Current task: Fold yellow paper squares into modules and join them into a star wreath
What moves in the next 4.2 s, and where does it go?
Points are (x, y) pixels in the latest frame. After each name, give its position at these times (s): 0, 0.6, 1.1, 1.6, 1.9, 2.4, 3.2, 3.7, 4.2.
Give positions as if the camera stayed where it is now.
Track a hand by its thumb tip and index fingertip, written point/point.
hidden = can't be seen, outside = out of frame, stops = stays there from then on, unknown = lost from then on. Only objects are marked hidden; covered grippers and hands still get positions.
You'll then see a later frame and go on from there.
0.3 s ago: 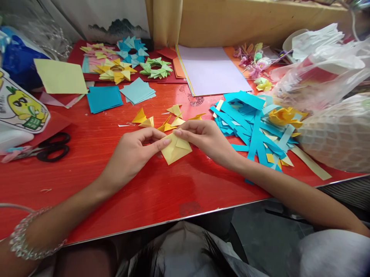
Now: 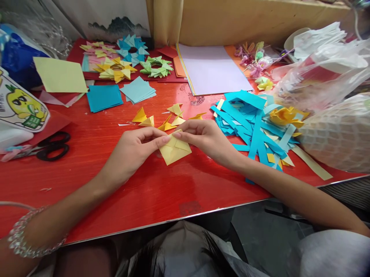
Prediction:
pale yellow origami paper: (175, 149) (167, 136) (171, 135) (172, 131) (166, 134) (168, 133) (168, 146) (164, 145) (164, 149)
left hand: (172, 136)/(172, 141) (162, 127)/(161, 119) (168, 135)/(169, 132) (164, 133)/(165, 125) (152, 125)/(162, 126) (170, 137)/(169, 116) (174, 139)/(170, 142) (171, 137)/(165, 141) (172, 138)/(162, 145)
right hand: (173, 134)/(174, 140) (171, 138)/(172, 140) (172, 135)/(176, 138) (182, 124)/(176, 123) (181, 134)/(171, 131) (168, 142)/(174, 144) (175, 136)/(173, 139) (172, 138)/(170, 133) (171, 140)/(172, 146)

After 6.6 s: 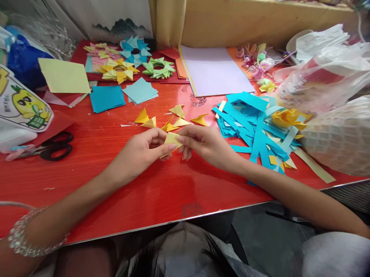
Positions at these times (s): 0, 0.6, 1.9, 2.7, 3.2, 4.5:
pale yellow origami paper: (173, 140) (175, 131) (173, 134) (173, 137) (173, 137) (170, 150)
left hand: (180, 144)/(173, 146) (169, 135)/(172, 127) (174, 139)/(166, 131) (174, 137)/(173, 144) (173, 138)/(169, 149) (173, 138)/(169, 151)
right hand: (176, 139)/(177, 146) (182, 129)/(180, 126) (179, 134)/(181, 131) (179, 133)/(176, 132) (179, 128)/(180, 138) (169, 154)/(169, 162)

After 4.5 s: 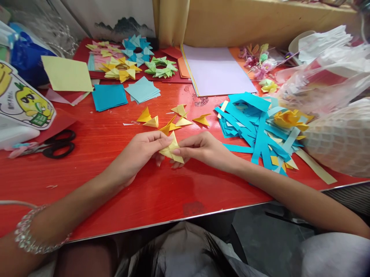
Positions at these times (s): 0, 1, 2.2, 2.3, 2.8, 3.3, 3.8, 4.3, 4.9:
pale yellow origami paper: (173, 149) (168, 136) (172, 149) (173, 153) (172, 148) (172, 141) (170, 143) (164, 140) (169, 133)
left hand: (176, 137)/(171, 150) (174, 134)/(172, 132) (179, 142)/(172, 148) (178, 144)/(171, 153) (178, 140)/(171, 147) (177, 136)/(174, 137) (175, 132)/(180, 139) (170, 131)/(168, 149) (178, 138)/(176, 141)
right hand: (172, 153)/(172, 161) (172, 148)/(174, 141) (171, 153)/(175, 162) (171, 158)/(175, 167) (171, 152)/(176, 161) (172, 157)/(178, 165) (197, 120)/(193, 116) (194, 117)/(196, 127) (196, 114)/(192, 114)

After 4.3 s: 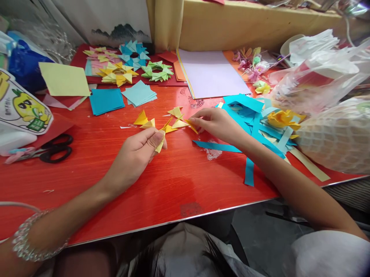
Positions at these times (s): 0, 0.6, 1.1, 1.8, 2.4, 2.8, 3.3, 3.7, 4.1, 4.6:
pale yellow origami paper: (160, 142) (165, 135) (163, 138) (161, 142) (161, 140) (161, 141) (160, 144) (162, 148) (164, 139) (163, 142)
golden yellow paper module: (193, 126) (192, 118) (185, 126) (185, 136) (184, 137) (184, 139) (182, 141) (179, 145) (181, 134) (177, 140)
left hand: (165, 133)/(164, 150) (173, 140)/(172, 143) (173, 141)/(167, 139) (174, 143)/(166, 141) (174, 144)/(171, 137) (172, 145)/(172, 138) (169, 148)/(171, 127) (166, 152)/(177, 126) (171, 144)/(173, 131) (166, 132)/(173, 127)
right hand: (190, 119)/(192, 128) (190, 117)/(187, 116) (181, 133)/(182, 125) (181, 142)/(177, 138) (183, 142)/(176, 138) (185, 142)/(175, 140) (183, 144)/(176, 141) (181, 146)/(172, 149) (177, 142)/(175, 137) (174, 138)/(176, 141)

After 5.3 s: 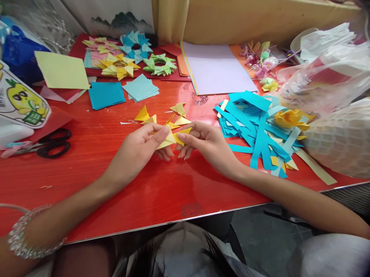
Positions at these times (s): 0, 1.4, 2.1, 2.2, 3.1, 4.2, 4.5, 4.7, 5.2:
pale yellow origami paper: (166, 139) (159, 128) (160, 143) (160, 143) hidden hidden hidden hidden (161, 148)
golden yellow paper module: (182, 136) (170, 121) (169, 125) (168, 125) (165, 131) (162, 134) (162, 133) (163, 134) (166, 126)
pale yellow paper module: (182, 120) (188, 120) (186, 117) (185, 114) (195, 120) (193, 129) (189, 132) (188, 134) (186, 127)
left hand: (171, 129)/(173, 139) (173, 133)/(171, 129) (174, 132)/(173, 142) (174, 133)/(173, 141) (173, 136)/(178, 132) (171, 137)/(177, 132) (170, 137)/(176, 133) (170, 139)/(177, 134) (168, 134)/(169, 140)
right hand: (178, 135)/(181, 137) (192, 122)/(185, 119) (191, 124)/(188, 110) (192, 123)/(188, 107) (190, 126)/(189, 103) (192, 131)/(181, 135) (191, 133)/(178, 136) (190, 134)/(178, 137) (181, 133)/(183, 146)

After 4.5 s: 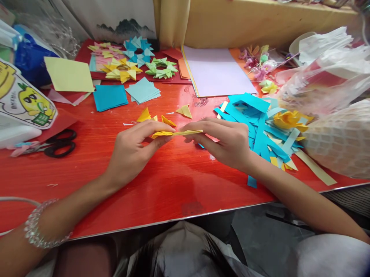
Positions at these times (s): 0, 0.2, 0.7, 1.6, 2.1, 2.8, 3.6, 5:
pale yellow origami paper: hidden hidden (162, 148) (167, 156) (168, 159) (170, 165) (166, 144) hidden
golden yellow paper module: (164, 134) (165, 135) (167, 127) (170, 136) (174, 141) (175, 147) (161, 127) (157, 134)
pale yellow paper module: (189, 132) (188, 134) (186, 127) (184, 137) (187, 142) (189, 149) (175, 123) (171, 136)
golden yellow paper module: (168, 122) (168, 122) (168, 122) (168, 122) (168, 122) (174, 127) (193, 113) (198, 122)
left hand: (171, 137)/(177, 133) (171, 139)/(178, 135) (169, 134)/(170, 140) (178, 142)/(171, 148) (181, 146)/(172, 153) (182, 154)/(170, 162) (171, 134)/(165, 137) (173, 138)/(175, 136)
right hand: (191, 133)/(178, 136) (190, 134)/(179, 137) (182, 134)/(184, 146) (186, 116)/(182, 106) (178, 114)/(170, 107) (174, 129)/(171, 129) (192, 122)/(192, 117) (193, 136)/(188, 132)

